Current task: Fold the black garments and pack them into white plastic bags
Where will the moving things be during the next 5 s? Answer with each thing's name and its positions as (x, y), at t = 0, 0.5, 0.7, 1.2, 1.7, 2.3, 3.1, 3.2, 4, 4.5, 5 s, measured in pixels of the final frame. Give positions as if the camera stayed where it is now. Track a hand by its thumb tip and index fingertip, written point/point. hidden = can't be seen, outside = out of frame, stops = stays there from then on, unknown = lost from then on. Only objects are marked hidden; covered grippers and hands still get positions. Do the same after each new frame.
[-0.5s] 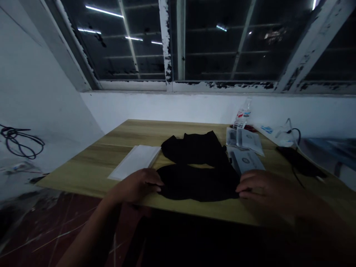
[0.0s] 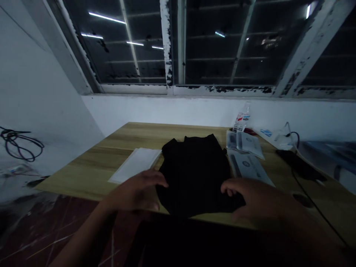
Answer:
black garment: (195, 191) (194, 181) (197, 181) (196, 211) (196, 145) (192, 149) stops
black garment: hidden hidden hidden hidden hidden hidden (251, 128) (241, 133) (219, 140) (203, 139) (201, 140)
white plastic bag: (250, 144) (250, 144) (250, 144) (250, 144) (250, 144) (250, 144) (251, 127) (241, 132) (222, 139) (206, 139) (203, 140)
left hand: (162, 204)/(167, 187) (150, 189)/(152, 189) (144, 177)/(146, 170) (132, 171)/(128, 181) (153, 121)/(150, 127) (162, 158)/(165, 157) (212, 136)/(211, 137) (217, 126)/(216, 127) (205, 131)/(202, 132) (198, 115)/(194, 119) (205, 117)/(199, 120)
right hand: (230, 215)/(223, 196) (250, 199)/(245, 199) (258, 184)/(244, 178) (245, 201)/(244, 194) (232, 119)/(227, 116) (226, 157)/(221, 155) (259, 108)/(256, 108) (250, 105)/(244, 105) (237, 107)/(237, 110) (226, 136)/(217, 130) (209, 136)/(203, 132)

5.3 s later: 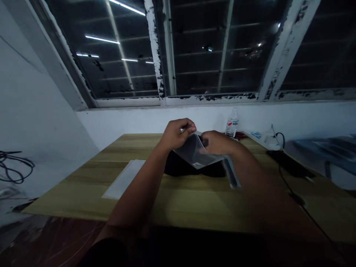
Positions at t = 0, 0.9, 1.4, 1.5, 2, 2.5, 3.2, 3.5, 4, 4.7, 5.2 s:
black garment: (197, 148) (218, 137) (202, 181) (199, 188) (195, 186) (195, 185) (190, 198) (190, 133) (191, 159) stops
white plastic bag: (196, 152) (159, 146) (129, 178) stops
white plastic bag: (226, 147) (226, 147) (226, 147) (226, 147) (226, 147) (226, 147) (226, 147) (226, 147) (226, 147) (229, 137) (207, 153)
left hand: (197, 127)/(194, 130) (140, 142)/(139, 142) (124, 177)/(122, 175) (131, 183)/(128, 184) (163, 202)/(168, 198) (160, 196)/(164, 196) (147, 176)/(143, 184) (148, 119)/(149, 123) (159, 164)/(158, 165) (192, 134)/(189, 137) (205, 129)/(200, 130)
right hand: (199, 152)/(200, 150) (223, 134)/(224, 128) unknown

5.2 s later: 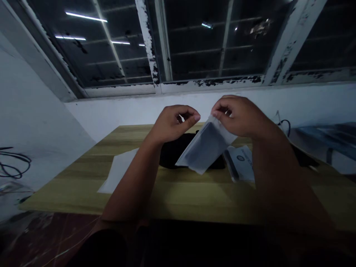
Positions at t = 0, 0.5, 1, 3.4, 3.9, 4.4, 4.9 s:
black garment: (205, 148) (196, 149) (216, 124) hidden (198, 162) (202, 162) (202, 162)
white plastic bag: (205, 146) (196, 149) (216, 123) (122, 171) stops
left hand: (204, 117)/(199, 119) (203, 124)/(197, 125) (184, 128)/(184, 128) (144, 182)/(146, 173) (184, 175)/(189, 165) (173, 159)/(176, 152) (168, 166)/(176, 164)
right hand: (214, 114)/(211, 115) (203, 122)/(200, 124) (237, 90)/(229, 95) unknown

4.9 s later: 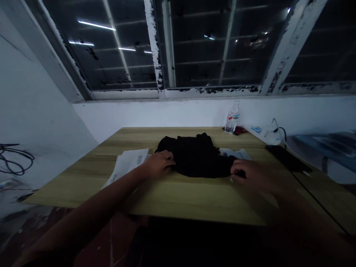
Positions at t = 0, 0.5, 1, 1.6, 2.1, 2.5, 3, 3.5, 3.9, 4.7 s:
black garment: (201, 163) (203, 178) (190, 121) (171, 147) stops
black garment: hidden hidden hidden hidden hidden (219, 154) (212, 151) (226, 151) (188, 176) (196, 172)
white plastic bag: (236, 154) (236, 154) (236, 154) (236, 154) (245, 178) (228, 153) (216, 150) (227, 151) (191, 176) (198, 171)
left hand: (169, 167)/(176, 165) (155, 147)/(153, 154) (145, 116)/(146, 115) (175, 153)/(177, 154) (229, 181)/(239, 180) (208, 150)/(214, 148) (199, 148)/(200, 144) unknown

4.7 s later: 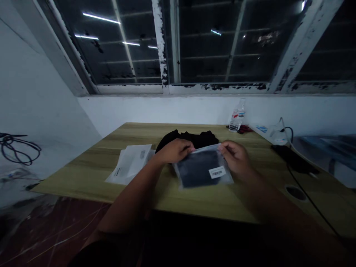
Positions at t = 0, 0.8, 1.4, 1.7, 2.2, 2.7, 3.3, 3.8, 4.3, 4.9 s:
black garment: (199, 168) (197, 152) (208, 158) (226, 137) (213, 149) (197, 167) (198, 166) (195, 167) (204, 173) (196, 196)
white plastic bag: (202, 167) (199, 155) (201, 162) (199, 162) (133, 158) stops
left hand: (195, 150)/(193, 155) (180, 129)/(183, 136) (196, 151)/(198, 144) (181, 158)/(178, 165) (128, 169)/(130, 157) (129, 177)/(130, 173) (164, 175)/(166, 177) (162, 176)/(165, 179) (147, 153)/(146, 160) (161, 174)/(160, 170)
right hand: (218, 147)/(219, 153) (219, 150)/(220, 145) (207, 162)/(204, 161) (237, 130)/(234, 127) (213, 134)/(211, 132) unknown

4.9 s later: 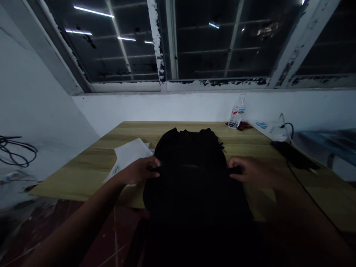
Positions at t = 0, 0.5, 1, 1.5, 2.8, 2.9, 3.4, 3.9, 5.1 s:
black garment: (196, 194) (199, 119) (192, 150) (193, 135) (200, 179) (200, 179) (199, 168) (201, 176) (193, 161)
left hand: (161, 174)/(159, 169) (153, 102)/(150, 105) (161, 163)/(161, 162) (166, 149)/(167, 146) (165, 141)/(161, 148) (168, 146)/(165, 150) (166, 148)/(162, 149) (171, 160)/(169, 157) (165, 153)/(166, 147)
right hand: (231, 175)/(230, 171) (248, 83)/(245, 82) (222, 165)/(219, 162) (215, 151)/(213, 146) (223, 147)/(221, 145) (221, 148)/(219, 144) (228, 141)/(227, 141) (225, 173)/(225, 167) (220, 159)/(219, 147)

